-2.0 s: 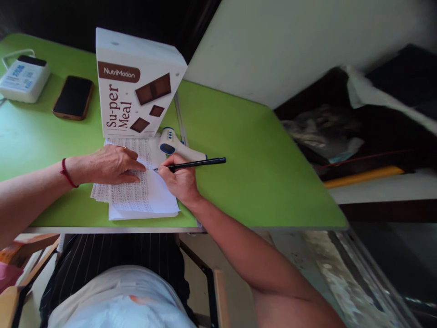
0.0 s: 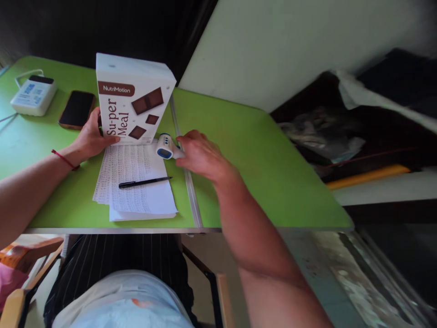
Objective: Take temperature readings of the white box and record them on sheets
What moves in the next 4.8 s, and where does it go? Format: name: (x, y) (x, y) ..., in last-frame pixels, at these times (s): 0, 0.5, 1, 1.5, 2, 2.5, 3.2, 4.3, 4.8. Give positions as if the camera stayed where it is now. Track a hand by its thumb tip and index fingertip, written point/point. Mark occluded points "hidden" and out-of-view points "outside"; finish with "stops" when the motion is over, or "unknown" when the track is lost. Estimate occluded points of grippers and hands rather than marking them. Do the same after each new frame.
black pen: (145, 181) (145, 181) (145, 181) (145, 181) (145, 181) (145, 181) (145, 181) (145, 181) (161, 175)
white and blue infrared thermometer: (173, 149) (173, 143) (158, 151) (154, 152) (153, 153) (154, 152) (154, 153) (172, 149) (178, 155)
left hand: (119, 138)/(115, 111) (125, 132)/(116, 119) (128, 135)/(124, 128) stops
right hand: (173, 162)/(173, 152) (164, 155)/(161, 147) (144, 152)/(148, 158) (140, 154)/(148, 161) (139, 156)/(146, 161) (139, 156)/(146, 160) (140, 156)/(146, 160) (172, 159)/(169, 149) (173, 178)/(173, 183)

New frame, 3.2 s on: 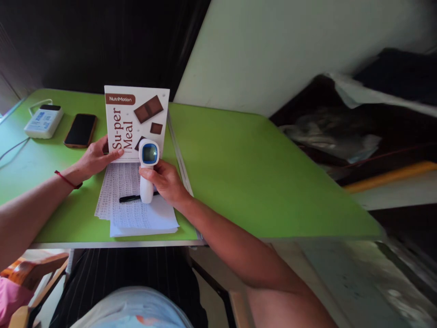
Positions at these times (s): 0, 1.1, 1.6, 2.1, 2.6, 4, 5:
black pen: (139, 197) (139, 197) (158, 187) (183, 190) (181, 191) (185, 191) (186, 191)
white and blue infrared thermometer: (148, 168) (170, 161) (173, 167) stops
right hand: (138, 169)/(144, 173) (172, 170)/(169, 161) (173, 189)/(173, 194) (158, 188)/(162, 189) (158, 186)/(162, 193) (158, 185)/(164, 193) (161, 186)/(166, 193)

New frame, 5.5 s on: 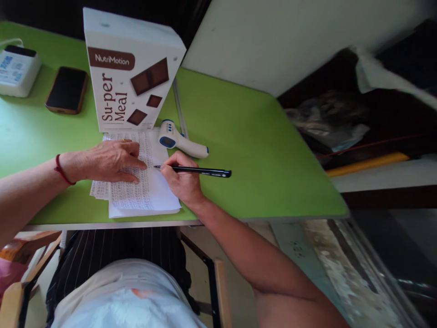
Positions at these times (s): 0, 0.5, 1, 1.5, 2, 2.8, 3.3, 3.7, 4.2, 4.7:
white Super Meal box: (129, 80) (129, 80) (129, 80) (129, 80) (127, 86) (135, 84) (137, 87) stops
black pen: (193, 169) (193, 169) (192, 169) (179, 181) (133, 154) stops
white and blue infrared thermometer: (181, 142) (181, 142) (181, 142) (181, 142) (181, 142) (159, 139) (154, 141) stops
left hand: (136, 178)/(144, 171) (136, 178)/(143, 171) (136, 178)/(144, 172) (128, 110)/(109, 90) (116, 130)/(106, 92) (122, 120)/(116, 108) (121, 122)/(117, 113) stops
right hand: (163, 164)/(167, 171) (163, 164)/(166, 171) (162, 164)/(165, 171) (172, 161)/(167, 159) (149, 157)/(147, 161) (145, 143)/(147, 150) (141, 144)/(144, 151) (140, 144)/(144, 150) (138, 146)/(143, 152) (139, 147)/(143, 152)

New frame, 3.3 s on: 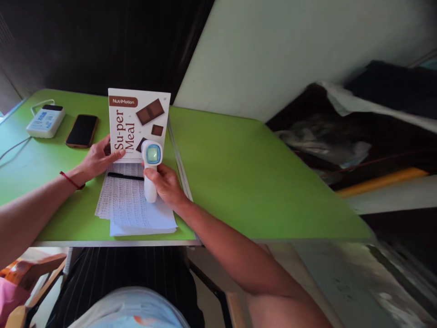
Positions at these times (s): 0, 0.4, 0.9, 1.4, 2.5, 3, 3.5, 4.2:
white Super Meal box: (139, 127) (139, 126) (140, 126) (140, 127) (137, 125) (128, 122) (128, 125) (128, 125)
black pen: (132, 178) (132, 178) (132, 178) (132, 178) (132, 178) (132, 178) (134, 177) (187, 193)
white and blue infrared thermometer: (152, 168) (151, 168) (150, 168) (151, 169) (158, 164) (168, 161) (174, 166) (174, 166)
left hand: (127, 153)/(124, 145) (128, 153)/(123, 146) (127, 155)/(124, 146) (128, 154)/(123, 146) (127, 153)/(119, 134) (118, 151)/(110, 127) (116, 149)/(100, 114) (140, 201)/(144, 193)
right hand: (142, 170)/(146, 175) (142, 170)/(146, 175) (139, 171)/(145, 176) (140, 172)/(145, 176) (151, 171)/(152, 166) (167, 171)/(167, 160) (152, 179)/(152, 181) (162, 187)/(164, 187)

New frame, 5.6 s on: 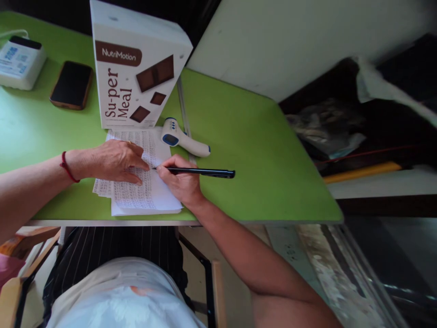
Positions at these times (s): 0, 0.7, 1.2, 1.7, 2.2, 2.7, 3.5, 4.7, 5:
white Super Meal box: (135, 76) (135, 76) (135, 76) (135, 76) (135, 76) (135, 76) (135, 76) (128, 79) (127, 82)
black pen: (195, 170) (194, 170) (196, 169) (199, 169) (199, 175) (199, 175) (198, 175) (150, 164) (150, 162)
white and blue infrared thermometer: (184, 140) (184, 140) (184, 140) (184, 140) (184, 140) (184, 140) (184, 140) (184, 140) (174, 135)
left hand: (138, 180)/(145, 174) (138, 179)/(144, 174) (137, 179)/(144, 174) (137, 179)/(143, 174) (137, 179)/(143, 174) (137, 179)/(144, 174) (138, 180)/(144, 172) (114, 124)/(104, 91) (115, 122)/(103, 92)
right hand: (158, 166)/(161, 173) (159, 166)/(163, 173) (159, 165)/(163, 173) (160, 164)/(164, 170) (169, 167)/(173, 169) (169, 167)/(174, 174) (167, 167)/(173, 174) (166, 157)/(160, 147) (173, 149)/(176, 143)

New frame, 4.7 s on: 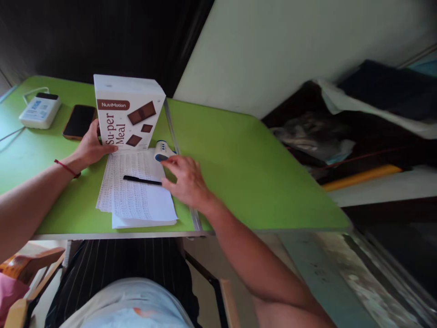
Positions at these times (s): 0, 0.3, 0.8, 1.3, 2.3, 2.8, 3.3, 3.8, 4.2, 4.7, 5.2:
white Super Meal box: (127, 115) (126, 117) (131, 109) (137, 117) (138, 116) (134, 114) (128, 112) stops
black pen: (148, 181) (147, 179) (147, 179) (147, 179) (147, 179) (147, 179) (147, 179) (147, 179) (153, 181) (195, 180) (185, 189)
white and blue infrared thermometer: (168, 153) (167, 155) (158, 151) (148, 158) (150, 158) (151, 157) (165, 152) (167, 149) (171, 156) stops
left hand: (117, 148)/(108, 124) (118, 147)/(107, 125) (122, 138)/(120, 133) (124, 143)/(121, 139) (126, 144)/(121, 138) (122, 142)/(111, 122) (116, 143)/(104, 117) unknown
right hand: (164, 174)/(158, 166) (170, 167)/(172, 161) (147, 152)/(149, 157) (136, 160)/(140, 164) (139, 160)/(143, 165) (141, 161)/(146, 165) (164, 162)/(164, 152) (163, 160)/(165, 149) (166, 182)/(170, 189) (169, 178)/(171, 180) (157, 186)/(161, 191)

